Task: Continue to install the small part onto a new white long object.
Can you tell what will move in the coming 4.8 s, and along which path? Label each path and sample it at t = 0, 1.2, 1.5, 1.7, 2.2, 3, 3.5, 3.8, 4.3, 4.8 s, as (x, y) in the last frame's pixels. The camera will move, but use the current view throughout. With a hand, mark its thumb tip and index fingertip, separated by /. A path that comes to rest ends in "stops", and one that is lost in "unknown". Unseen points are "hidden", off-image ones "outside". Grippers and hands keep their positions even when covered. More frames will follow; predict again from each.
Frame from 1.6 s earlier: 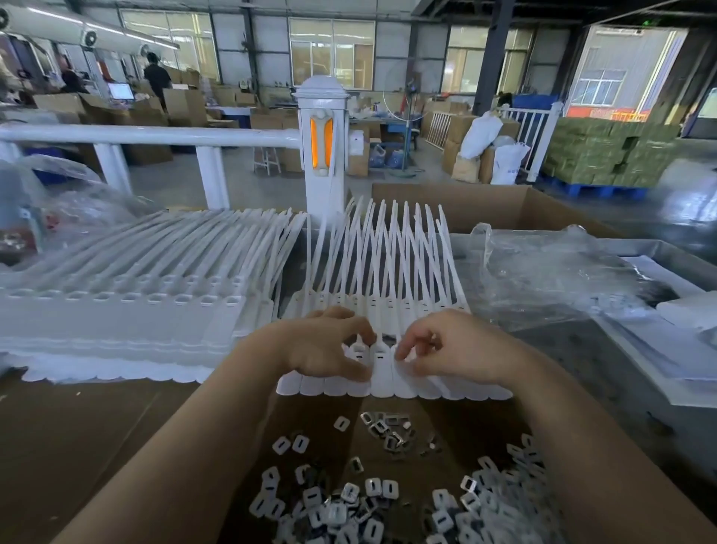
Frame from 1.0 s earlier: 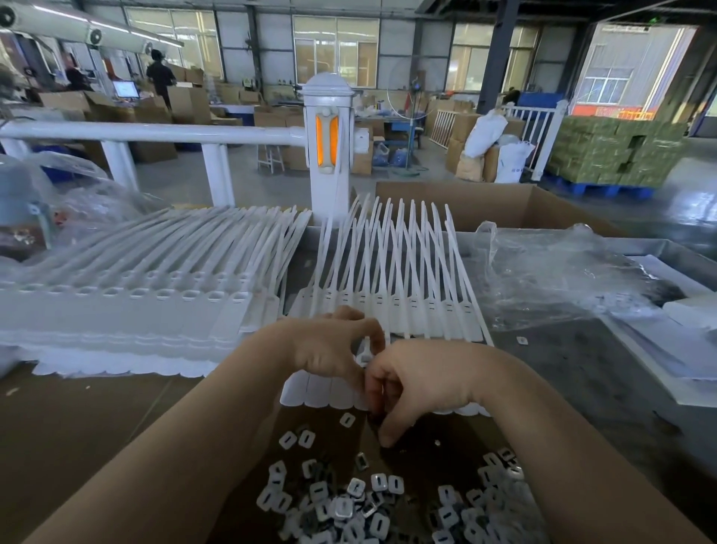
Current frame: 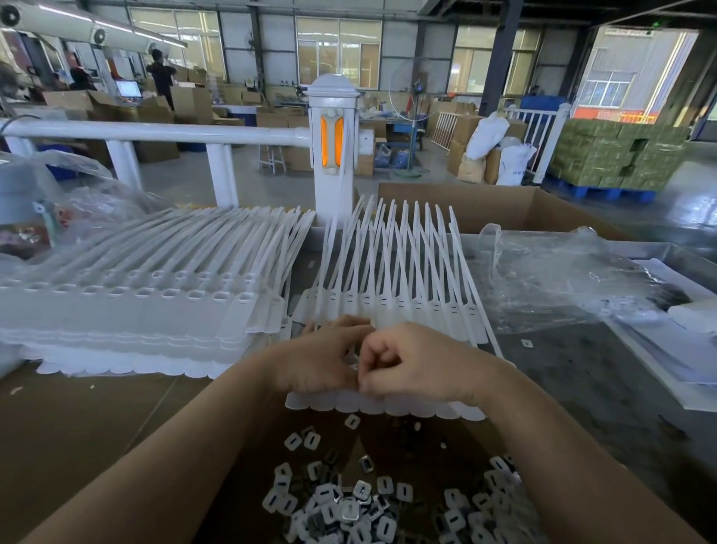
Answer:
strip of white plastic seal ties: (398, 398) (395, 365) (395, 349) (394, 359) (395, 357) (393, 399) stops
small metal locking clip: hidden (371, 318) (355, 325) hidden hidden hidden (320, 362) stops
small white slotted cap: (352, 422) (352, 422) (352, 422) (352, 422) (352, 422) (352, 422) (352, 422) (352, 422) (352, 422) (352, 362)
left hand: (383, 388)/(395, 351) (373, 326)/(374, 338) (348, 326)/(351, 336) (329, 327)/(327, 338) (315, 342)/(309, 348) (326, 352)/(309, 364) (313, 338)/(304, 345) (305, 341)/(298, 348) (302, 342)/(296, 349) (336, 328)/(339, 338)
right hand: (362, 382)/(360, 381) (372, 320)/(372, 313) (357, 352)/(350, 320) (359, 361)/(356, 329) (365, 359)/(368, 324) (366, 360)/(368, 324) (368, 359)/(367, 323) (371, 350)/(364, 328) (349, 420)/(342, 409) (349, 368)/(352, 360)

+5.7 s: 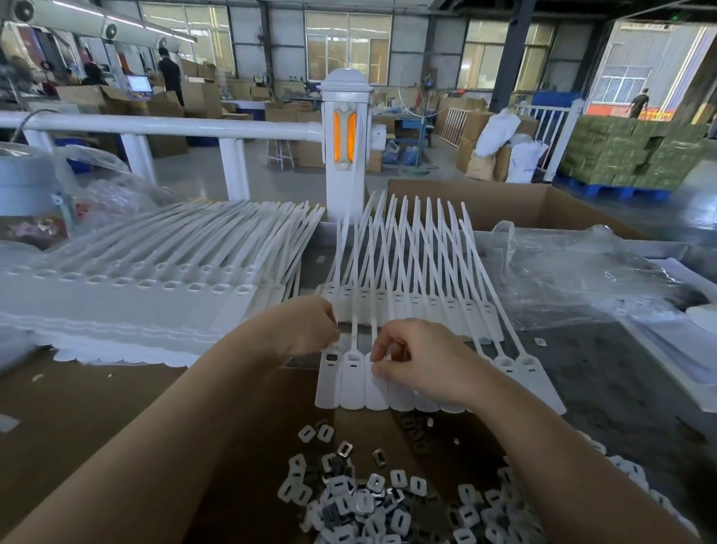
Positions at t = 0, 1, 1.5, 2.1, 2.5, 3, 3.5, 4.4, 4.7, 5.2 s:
small white slotted cap: (337, 339) (334, 355) (332, 356) (333, 358) hidden hidden hidden hidden hidden hidden
small metal locking clip: (344, 449) (344, 449) (344, 449) (344, 449) (344, 449) (344, 448) (353, 399) (367, 327) (356, 349) hidden
left hand: (335, 330)/(338, 337) (331, 343)/(329, 351) (329, 346)/(322, 359) (338, 351)/(324, 344) (335, 350)/(324, 353) (335, 349)/(324, 353) (339, 316)/(339, 325) (364, 328)/(362, 342) (354, 334)/(350, 353) (360, 349)/(348, 355)
right hand: (370, 364)/(371, 359) (371, 364)/(371, 360) (370, 365)/(371, 360) (370, 365)/(370, 361) (368, 371)/(364, 366) (345, 445)/(331, 433) (348, 368)/(344, 368) (378, 321)/(377, 319) (376, 330)/(374, 329) (373, 333)/(371, 334)

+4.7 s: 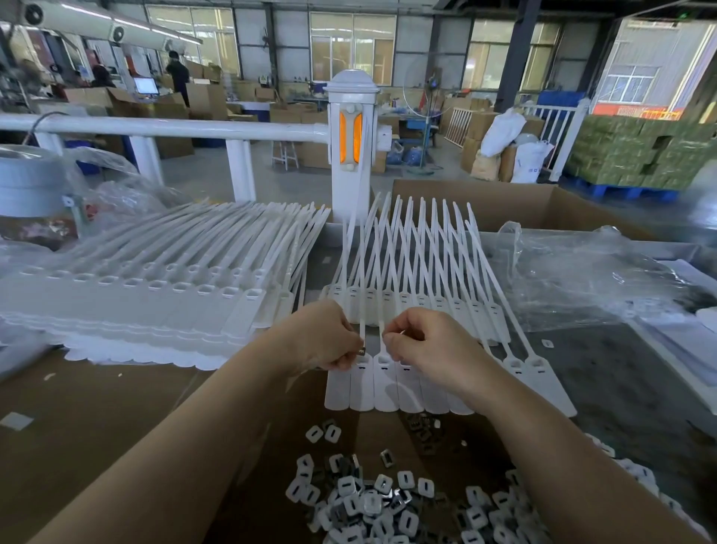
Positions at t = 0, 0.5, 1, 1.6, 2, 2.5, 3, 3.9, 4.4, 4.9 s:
small white slotted cap: (333, 433) (333, 433) (333, 433) (362, 364) (401, 326) (389, 333) (367, 336) (363, 359) (363, 361) hidden
left hand: (360, 336)/(356, 355) (366, 351)/(354, 357) (361, 353)/(356, 355) (359, 347)/(354, 354) (367, 356)/(356, 354) (390, 320)/(382, 347) (364, 329)/(363, 338) (363, 351)/(360, 352) (367, 356)/(358, 351) (381, 362)/(382, 354)
right hand: (382, 332)/(380, 332) (379, 335)/(377, 336) (344, 415)/(333, 411) (358, 362)/(355, 360) (400, 325)/(396, 326) (382, 337)/(389, 329) (390, 338)/(386, 329) (394, 332)/(383, 330) stops

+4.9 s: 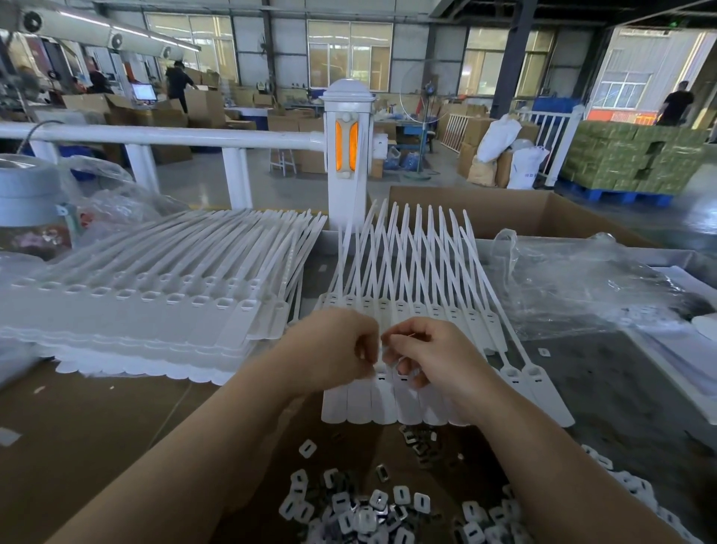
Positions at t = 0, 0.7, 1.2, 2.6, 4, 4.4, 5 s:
small metal locking clip: hidden hidden (380, 342) (384, 368) stops
left hand: (378, 371)/(378, 364) (411, 428)/(420, 423) (377, 338)/(374, 330) (384, 359)/(380, 363) (387, 365)/(379, 358) (376, 365)/(391, 367) (373, 362)/(389, 366)

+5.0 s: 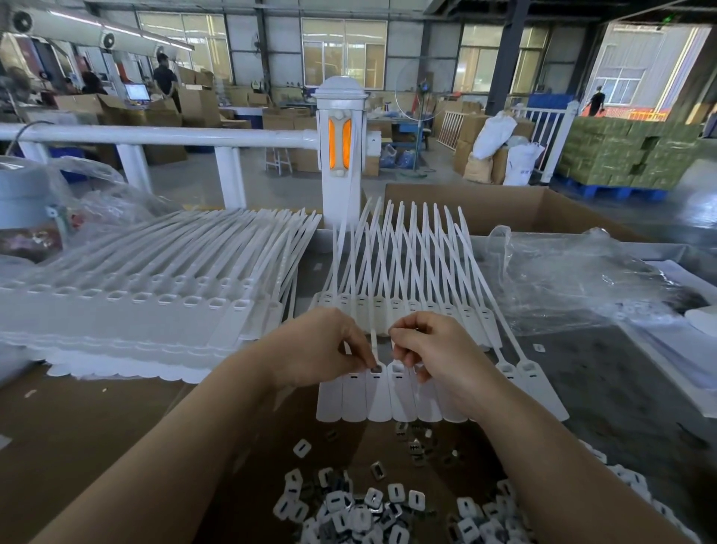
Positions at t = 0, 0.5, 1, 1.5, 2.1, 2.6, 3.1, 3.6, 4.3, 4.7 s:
small white slotted cap: (301, 449) (301, 449) (301, 449) (342, 394) (385, 337) (385, 327) (388, 326) (382, 336) (376, 366) (378, 369)
left hand: (368, 361)/(384, 365) (368, 354)/(383, 360) (367, 360)/(378, 355) (365, 352)/(380, 352) (364, 327)/(370, 325) (387, 332)/(382, 326) (386, 320)/(392, 316) (380, 330)/(381, 333) (376, 355)/(370, 360) (379, 362)/(372, 364)
right hand: (392, 331)/(387, 333) (390, 332)/(385, 333) (322, 429)/(307, 423) (306, 447)/(293, 441) (384, 327)/(374, 328) (393, 317)/(387, 317) (391, 320)/(385, 324) (413, 319)/(407, 324) (401, 325)/(395, 331) (402, 324)/(394, 329)

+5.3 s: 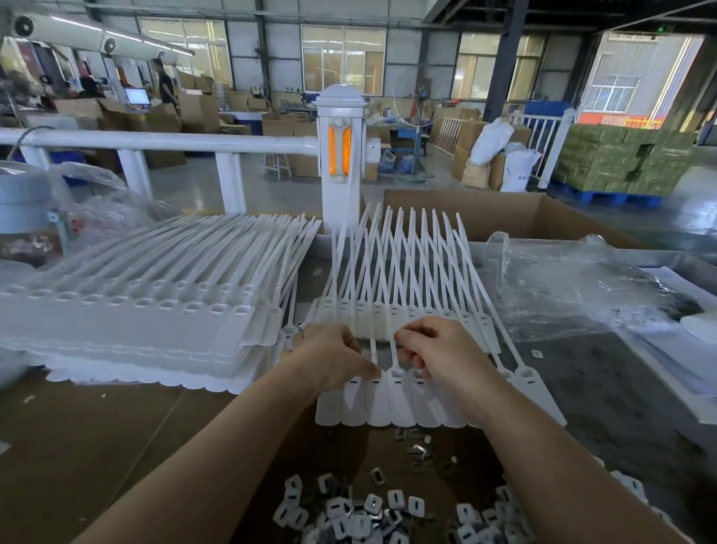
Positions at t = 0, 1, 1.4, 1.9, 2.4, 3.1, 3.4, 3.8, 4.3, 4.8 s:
small metal locking clip: hidden hidden hidden (389, 341) (391, 340) (398, 366) (396, 371) stops
left hand: (383, 372)/(360, 355) (424, 462)/(439, 433) (435, 457)/(435, 444) (390, 349)/(382, 341) (390, 338)/(386, 340) (399, 350)/(395, 366) (397, 353)/(387, 372) (403, 358)/(386, 368) (405, 359)/(386, 364) (404, 367)/(387, 367)

